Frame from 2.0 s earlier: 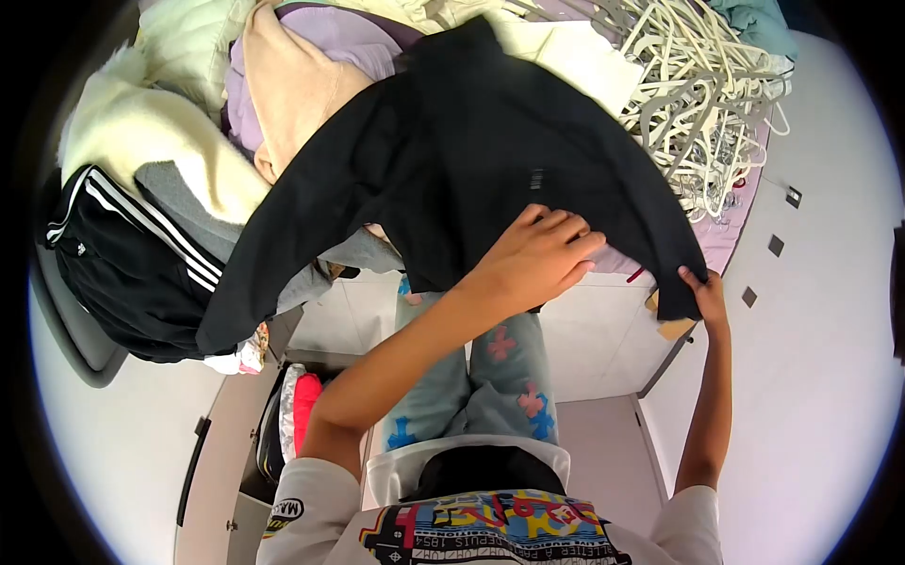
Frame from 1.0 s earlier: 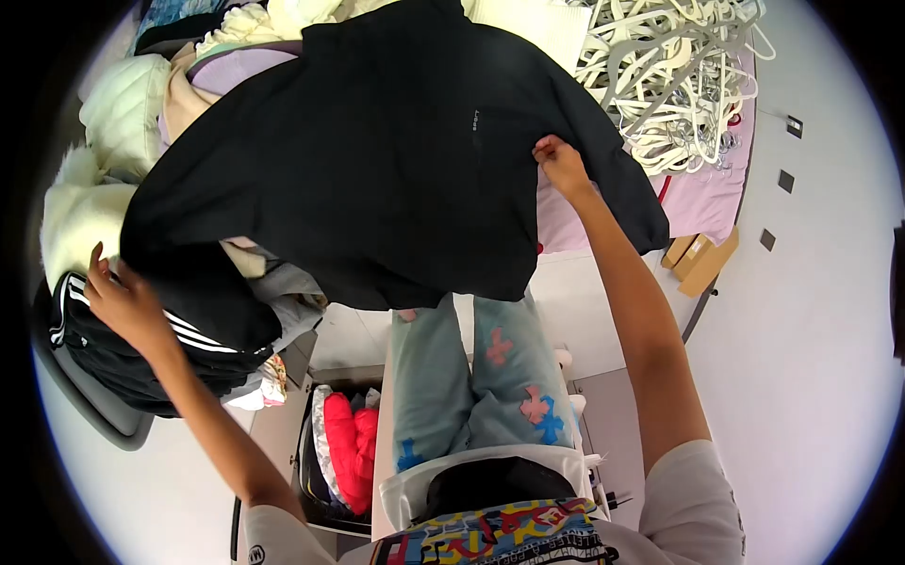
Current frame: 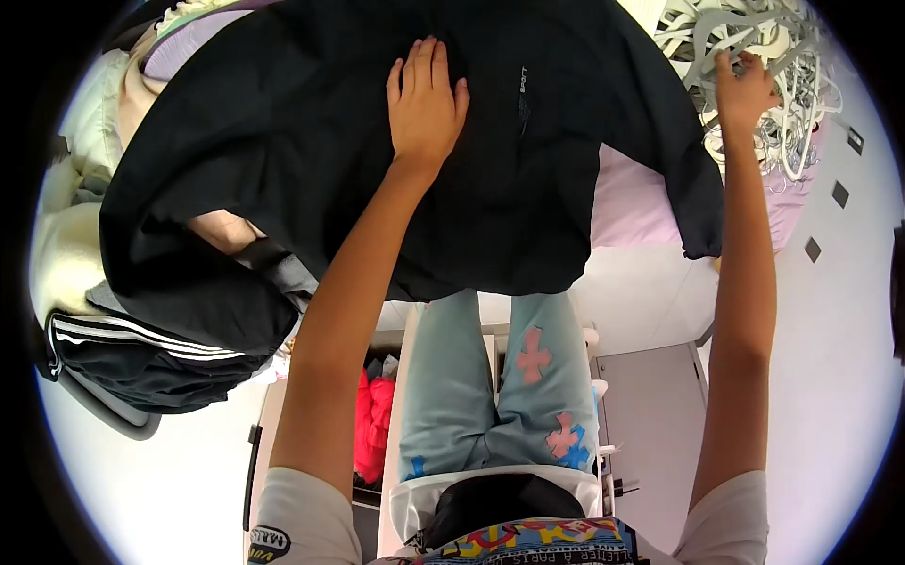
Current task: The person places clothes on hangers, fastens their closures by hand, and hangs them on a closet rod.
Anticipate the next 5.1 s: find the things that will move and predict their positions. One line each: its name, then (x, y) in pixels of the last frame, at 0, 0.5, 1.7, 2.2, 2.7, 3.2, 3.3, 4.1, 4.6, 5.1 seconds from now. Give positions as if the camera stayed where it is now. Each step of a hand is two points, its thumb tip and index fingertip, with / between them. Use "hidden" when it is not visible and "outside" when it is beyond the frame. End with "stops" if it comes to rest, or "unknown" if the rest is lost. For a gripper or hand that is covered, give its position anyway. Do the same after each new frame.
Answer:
black high-collar jacket: (460, 134) (423, 123) (418, 119) (437, 115) (447, 114) (448, 113) (448, 114) (349, 178) (331, 220) (188, 516)
gray clothes hanger: (742, 35) hidden hidden hidden hidden (846, 154) (858, 174) hidden hidden hidden
left hand: (461, 78)/(443, 45) outside (293, 18)/(297, 19) (302, 30)/(305, 40) (310, 29)/(305, 37) (309, 30)/(303, 36) (310, 31)/(305, 37) (221, 84)/(248, 84) (177, 192)/(190, 158) unknown
right hand: (717, 50)/(737, 54) (788, 79)/(790, 86) unknown

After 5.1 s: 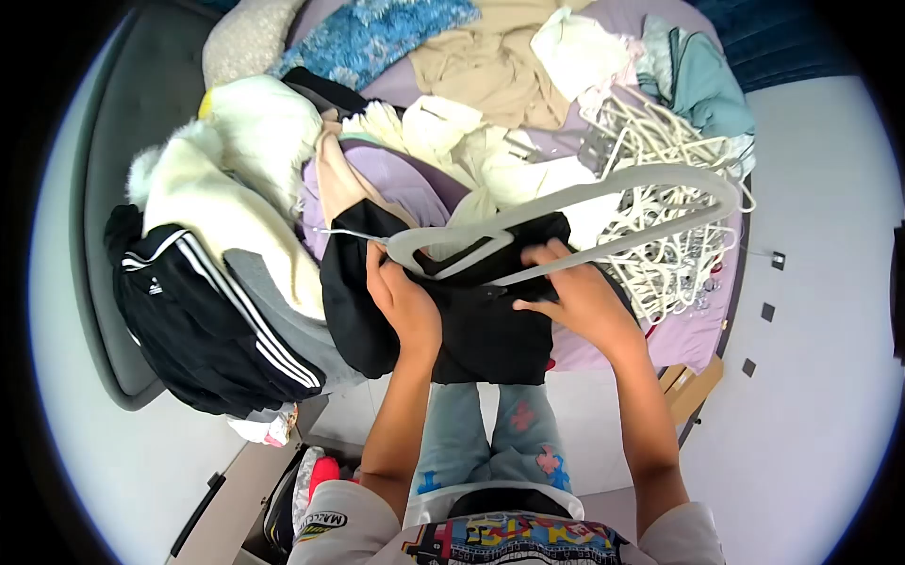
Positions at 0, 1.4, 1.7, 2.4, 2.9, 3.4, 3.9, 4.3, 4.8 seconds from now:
black high-collar jacket: (474, 314) hidden hidden outside outside outside outside (431, 438) (474, 349)
gray clothes hanger: (502, 237) outside hidden outside outside outside outside (473, 355) (490, 263)
left hand: (390, 255)/(407, 249) outside unknown

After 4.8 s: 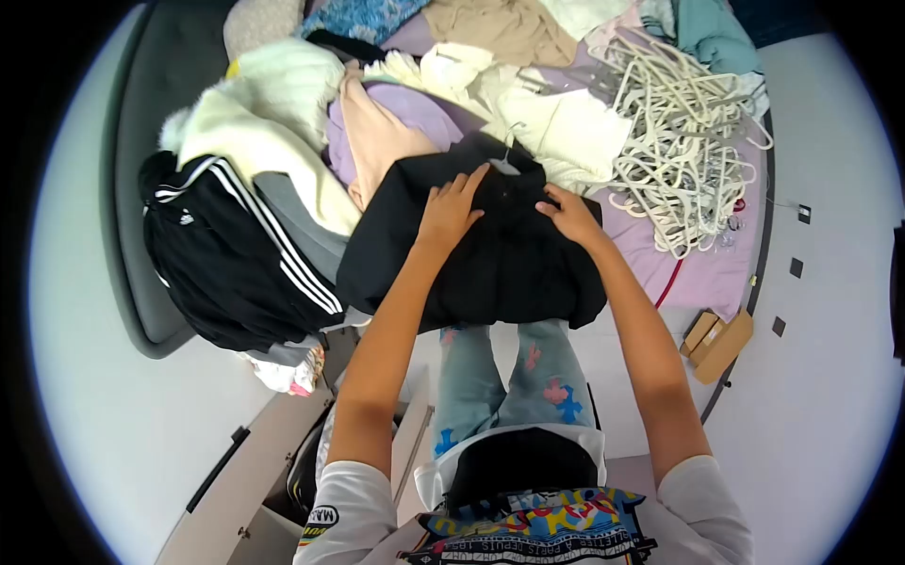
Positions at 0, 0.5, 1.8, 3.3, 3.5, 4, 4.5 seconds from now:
black high-collar jacket: (492, 251) (476, 230) (476, 226) (489, 235) (494, 226) (493, 209) (483, 207)
gray clothes hanger: (503, 167) (492, 146) hidden (509, 182) (512, 170) (506, 158) (506, 158)
left hand: (481, 215)/(485, 173) (469, 190)/(461, 186) (511, 185)/(497, 176) (507, 198)/(501, 196) (520, 177)/(513, 176) (513, 170)/(506, 156) (498, 166)/(502, 152)
right hand: (536, 204)/(542, 193) (514, 174)/(522, 154) (510, 210)/(522, 213) (465, 293)/(471, 296) (482, 267)/(495, 276) (527, 180)/(535, 184) (519, 177)/(527, 190)

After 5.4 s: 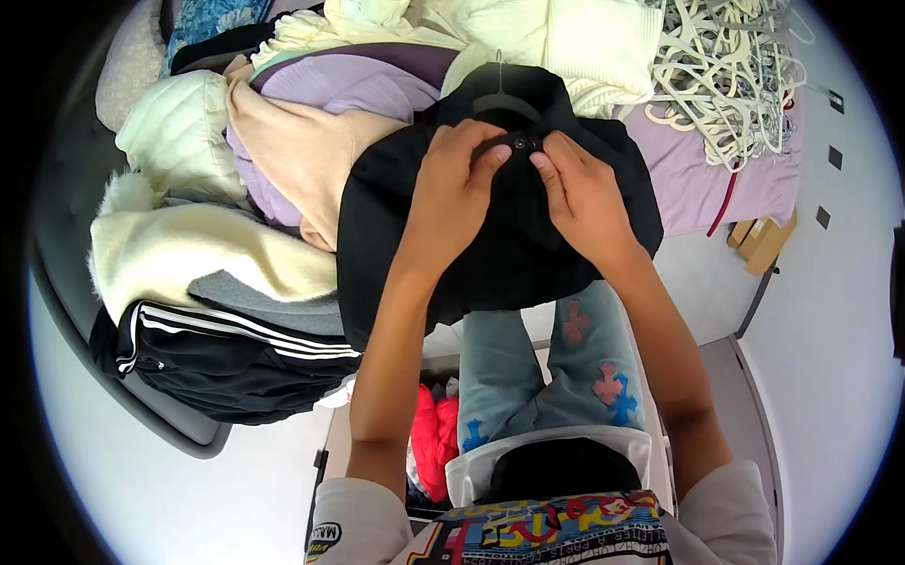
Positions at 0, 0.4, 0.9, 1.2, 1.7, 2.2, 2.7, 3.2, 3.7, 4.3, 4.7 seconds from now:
black high-collar jacket: (506, 226) (504, 228) (516, 220) (524, 212) (513, 215) (513, 208) (505, 211) (457, 290) outside outside outside
gray clothes hanger: (502, 105) (502, 105) hidden hidden hidden hidden (507, 92) (547, 193) outside outside outside
left hand: (505, 151)/(503, 142) (502, 118)/(494, 115) (530, 78)/(517, 77) (539, 90)/(515, 77) (541, 75)/(512, 76) (527, 81)/(508, 77) (539, 174)/(527, 165) (522, 334)/(503, 318) unknown
right hand: (539, 157)/(552, 161) (528, 140)/(532, 134) (569, 106)/(571, 95) (546, 91)/(553, 85) (561, 130)/(556, 121) (574, 147)/(570, 138) (537, 63)/(537, 61) (556, 232)/(573, 203) outside outside outside

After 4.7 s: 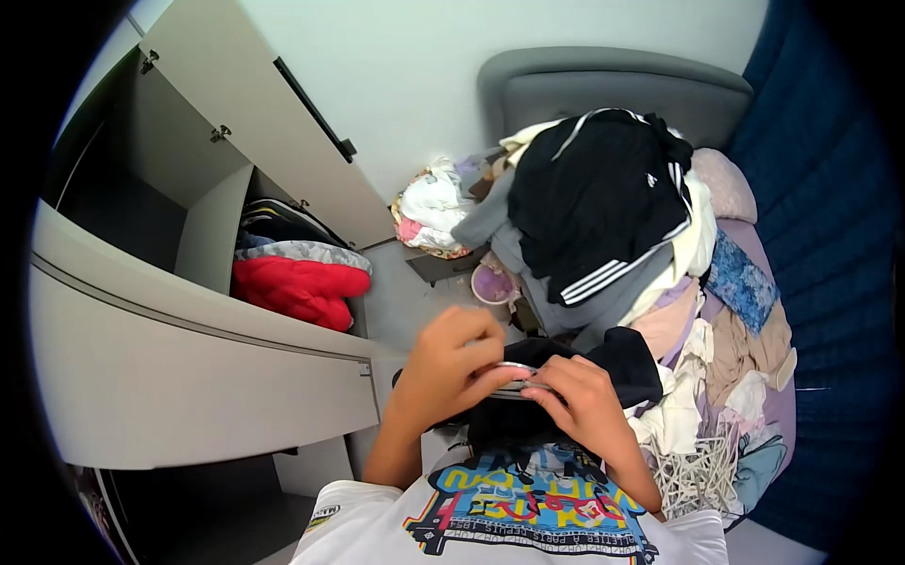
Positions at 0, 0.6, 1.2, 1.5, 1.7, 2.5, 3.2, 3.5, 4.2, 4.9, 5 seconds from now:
black high-collar jacket: (544, 384) (402, 263) (336, 186) (312, 191) (288, 189) (289, 273) (303, 296) (299, 302) (291, 302) (287, 313) (288, 313)
gray clothes hanger: (518, 381) (376, 243) (321, 185) (293, 196) (268, 185) (264, 287) (260, 292) (260, 294) (237, 288) (230, 296) (228, 295)
left hand: (522, 381)/(485, 365) (384, 226)/(369, 228) (289, 133)/(293, 152) (233, 178)/(234, 182) (221, 216)/(226, 218) (279, 285)/(274, 288) (277, 292)/(270, 294) (325, 292)/(317, 295) (367, 304)/(365, 309) (361, 315)/(361, 318) (358, 316)/(357, 320)
right hand: (529, 393)/(540, 382) (476, 271)/(474, 233) (379, 189)/(374, 196) (336, 184)/(338, 193) (308, 169)/(311, 184) (278, 271)/(288, 281) (271, 275)/(276, 280) (271, 276)/(277, 280) (247, 283)/(246, 287) (238, 297)/(243, 303) (238, 296)/(243, 300)

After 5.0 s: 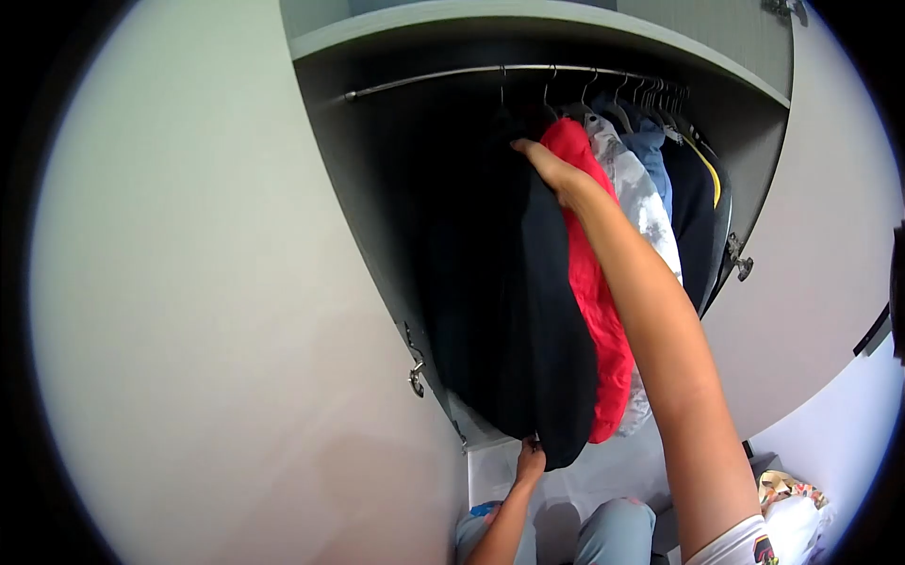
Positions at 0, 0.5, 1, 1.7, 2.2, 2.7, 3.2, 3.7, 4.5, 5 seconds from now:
black high-collar jacket: (512, 297) (510, 337) (510, 337) (510, 337) hidden hidden hidden hidden hidden hidden
left hand: (538, 441)/(532, 435) (554, 561)/(553, 553) outside outside unknown
right hand: (510, 144)/(507, 167) (527, 236)/(538, 243) unknown

